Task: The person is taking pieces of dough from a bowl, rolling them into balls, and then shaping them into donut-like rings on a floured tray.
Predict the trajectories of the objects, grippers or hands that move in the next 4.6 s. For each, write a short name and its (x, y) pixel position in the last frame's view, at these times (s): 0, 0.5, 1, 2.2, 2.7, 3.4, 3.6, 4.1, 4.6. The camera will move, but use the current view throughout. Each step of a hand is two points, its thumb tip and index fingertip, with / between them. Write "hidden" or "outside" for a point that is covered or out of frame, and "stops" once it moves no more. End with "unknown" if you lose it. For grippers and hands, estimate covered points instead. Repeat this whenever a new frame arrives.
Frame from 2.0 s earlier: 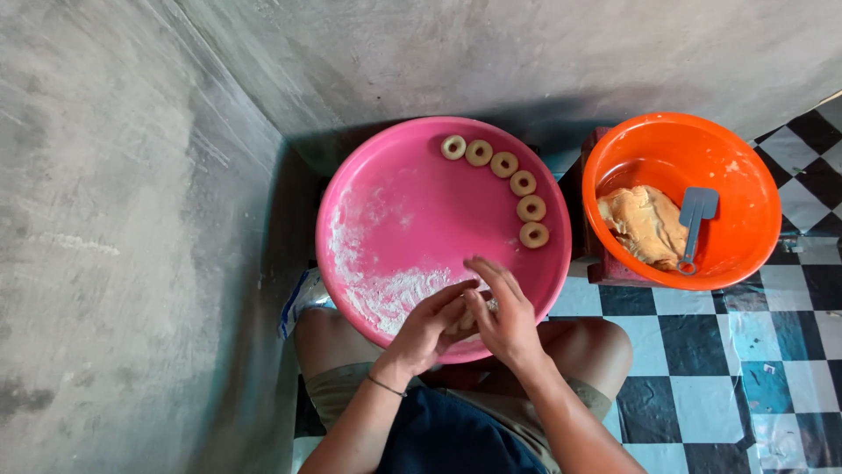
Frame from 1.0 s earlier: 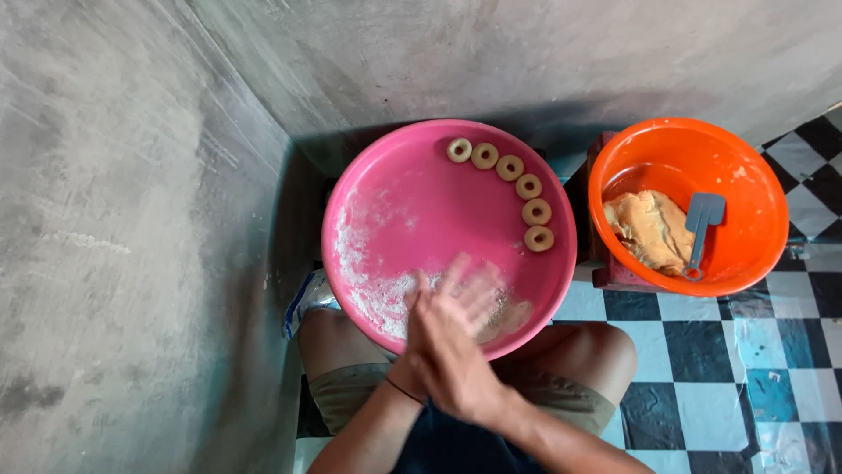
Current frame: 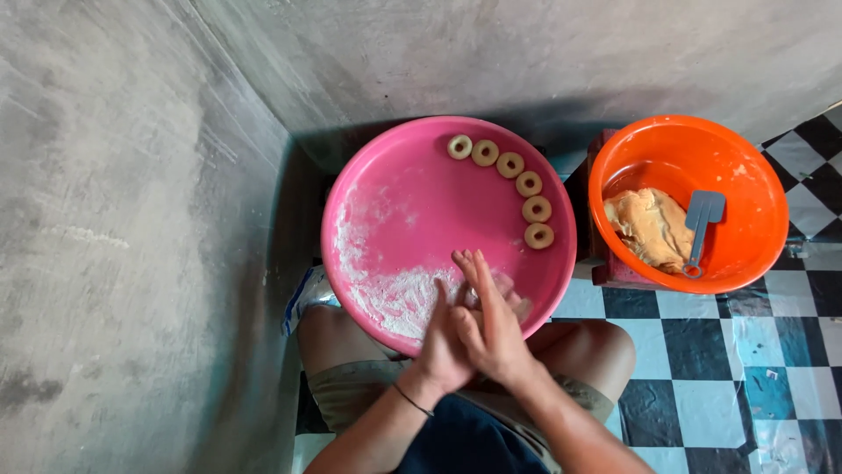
small dough ball: hidden hidden (457, 325) hidden hidden (427, 324) (428, 326) (432, 332) (454, 321)
left hand: (437, 280)/(486, 263) (423, 276)/(470, 258) (414, 273)/(471, 274) (418, 270)/(463, 264) (395, 251)/(441, 229) (385, 257)/(431, 235) (419, 270)/(471, 259) (396, 262)/(444, 238) (439, 272)/(464, 259)
right hand: (457, 313)/(476, 253) (427, 354)/(429, 303) (444, 339)/(459, 272) (417, 321)/(422, 275) (414, 315)/(422, 266) (418, 340)/(413, 296) (423, 294)/(427, 263) (421, 356)/(416, 302) (456, 296)/(474, 249)

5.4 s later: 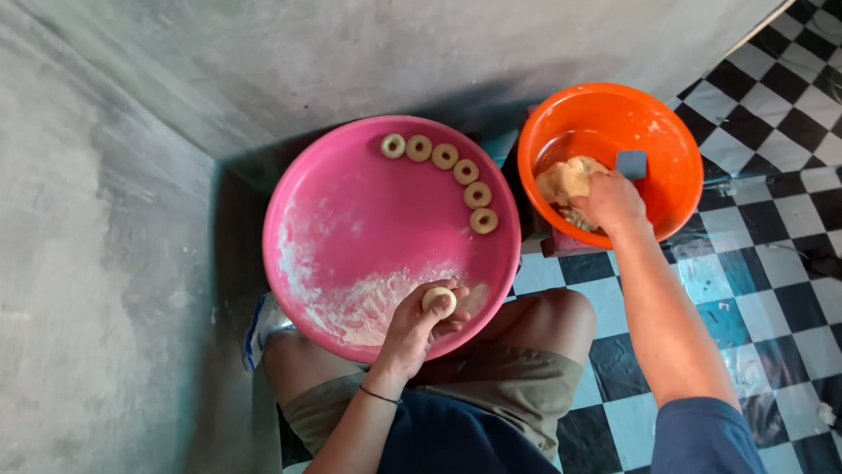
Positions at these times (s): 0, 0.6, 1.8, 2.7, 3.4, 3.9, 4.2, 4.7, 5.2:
small dough ball: (439, 302) (449, 311) (439, 311) (412, 310) (411, 309) (410, 297) (426, 292) (410, 312) (413, 314)
left hand: (448, 295)/(450, 280) (460, 311)/(461, 294) (431, 299)/(444, 292) (417, 305)/(418, 291) (419, 309)/(410, 296) (404, 299)/(402, 287) (405, 304)/(416, 296) (405, 305)/(405, 287) (420, 319)/(415, 307)
right hand: (573, 200)/(594, 179) (593, 172)/(592, 154) (596, 133)/(602, 124) (421, 317)/(417, 295) (426, 325)/(413, 286) (438, 313)/(438, 295) (448, 294)/(442, 273) (415, 323)/(411, 295) (417, 327)/(409, 307)

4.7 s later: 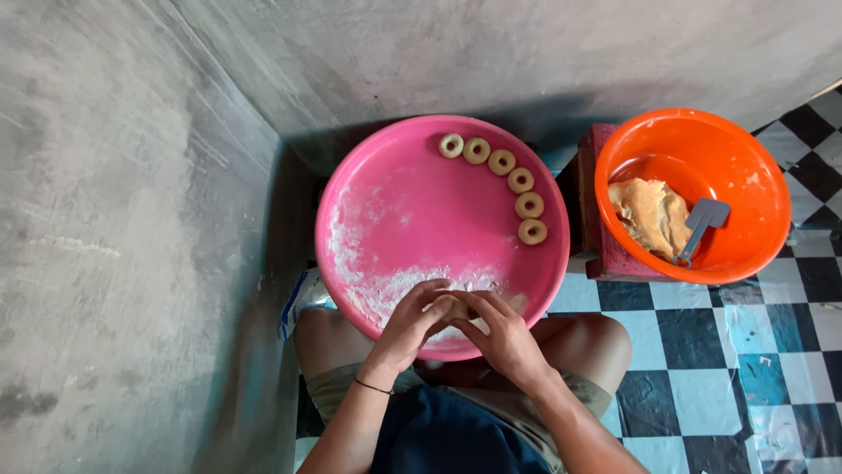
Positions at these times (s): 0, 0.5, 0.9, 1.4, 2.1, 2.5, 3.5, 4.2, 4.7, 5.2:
small dough ball: (451, 308) (453, 310) (466, 310) (463, 307) (457, 304) (453, 309) hidden (451, 305) (465, 292) (438, 284)
left hand: (447, 299)/(447, 283) (458, 316)/(454, 304) (447, 318)/(450, 303) (448, 297)/(456, 290) (453, 308)/(458, 297) (457, 308)/(459, 294) (446, 293)/(458, 289) (455, 303)/(455, 300) (450, 300)/(453, 291) (419, 257)/(449, 265)
right hand: (455, 320)/(456, 292) (456, 323)/(452, 303) (485, 307)/(485, 286) (449, 330)/(443, 320) (460, 322)/(462, 292) (452, 319)/(452, 298) (440, 327)/(436, 311) (448, 320)/(450, 291) (477, 299)/(483, 280) (429, 326)/(423, 305)

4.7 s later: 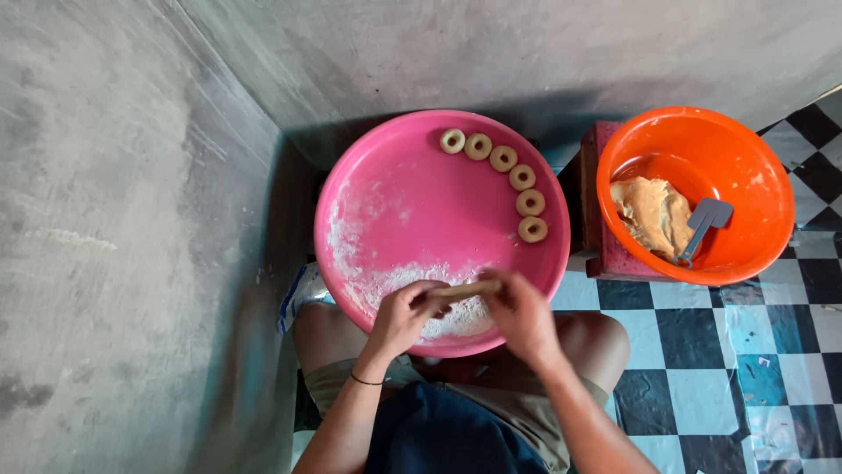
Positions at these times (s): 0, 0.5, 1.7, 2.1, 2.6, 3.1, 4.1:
small dough ball: (463, 290) (437, 281) hidden hidden hidden (455, 290) (459, 295)
left hand: (448, 297)/(451, 288) (417, 254)/(448, 262) (396, 237)/(455, 204) (399, 249)/(461, 222) (450, 268)/(500, 260) (390, 227)/(449, 196) (480, 299)/(479, 291)
right hand: (475, 296)/(482, 277) (427, 323)/(421, 302) (414, 350)/(412, 293) (437, 333)/(429, 330) (438, 305)/(458, 241) (433, 311)/(466, 238) (457, 331)/(457, 257)

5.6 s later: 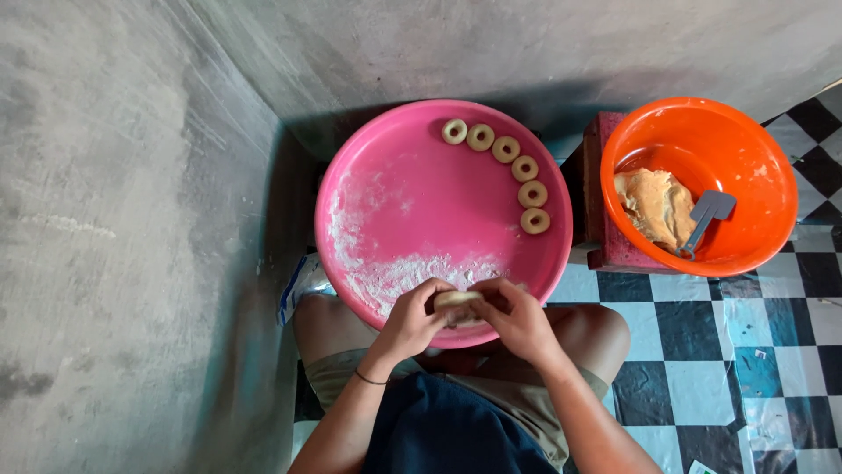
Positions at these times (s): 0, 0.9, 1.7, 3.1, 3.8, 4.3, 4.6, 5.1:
small dough ball: (457, 302) (461, 308) (483, 277) (474, 255) (458, 278) (461, 282) (475, 280) (461, 299)
left hand: (465, 308)/(456, 295) (456, 316)/(460, 295) (447, 301)/(449, 288) (453, 263)/(445, 240) (454, 274)/(459, 265) (464, 291)/(459, 266) (468, 298)/(467, 269) (452, 296)/(454, 285)
right hand: (472, 305)/(473, 289) (467, 318)/(472, 297) (505, 280)/(515, 264) (503, 265)/(504, 252) (476, 297)/(483, 255) (469, 302)/(474, 257) (480, 288)/(485, 268) (474, 307)/(474, 289)

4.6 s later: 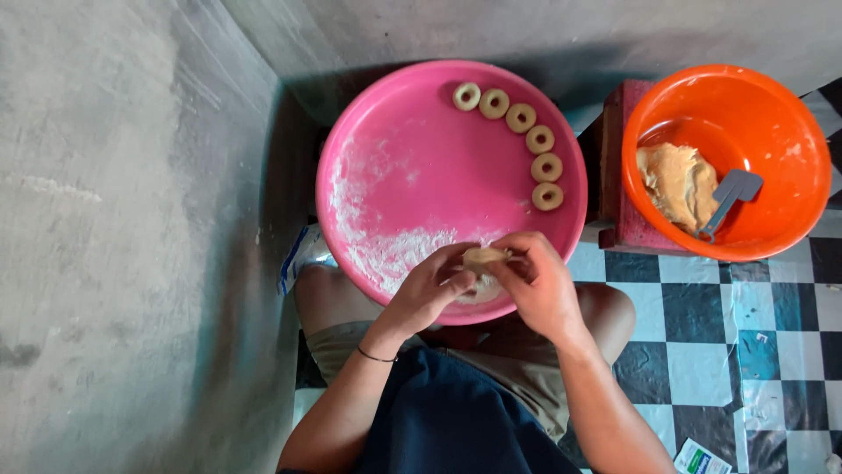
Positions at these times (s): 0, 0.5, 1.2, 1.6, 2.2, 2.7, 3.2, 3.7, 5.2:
small dough ball: (483, 258) (467, 277) hidden hidden hidden hidden (477, 285) (464, 292) (438, 290)
left hand: (475, 277)/(475, 246) (458, 275)/(460, 263) (426, 241)/(449, 238) (469, 229)/(506, 213) (408, 212)/(471, 182) (457, 225)/(532, 216) (439, 230)/(496, 210) (449, 235)/(510, 221) (409, 204)/(471, 181)
right hand: (488, 266)/(493, 246) (480, 287)/(482, 268) (437, 300)/(423, 269) (443, 261)/(441, 203) (444, 308)/(424, 300) (445, 300)/(443, 279) (450, 293)/(470, 226) (440, 298)/(453, 234) (419, 305)/(426, 254)

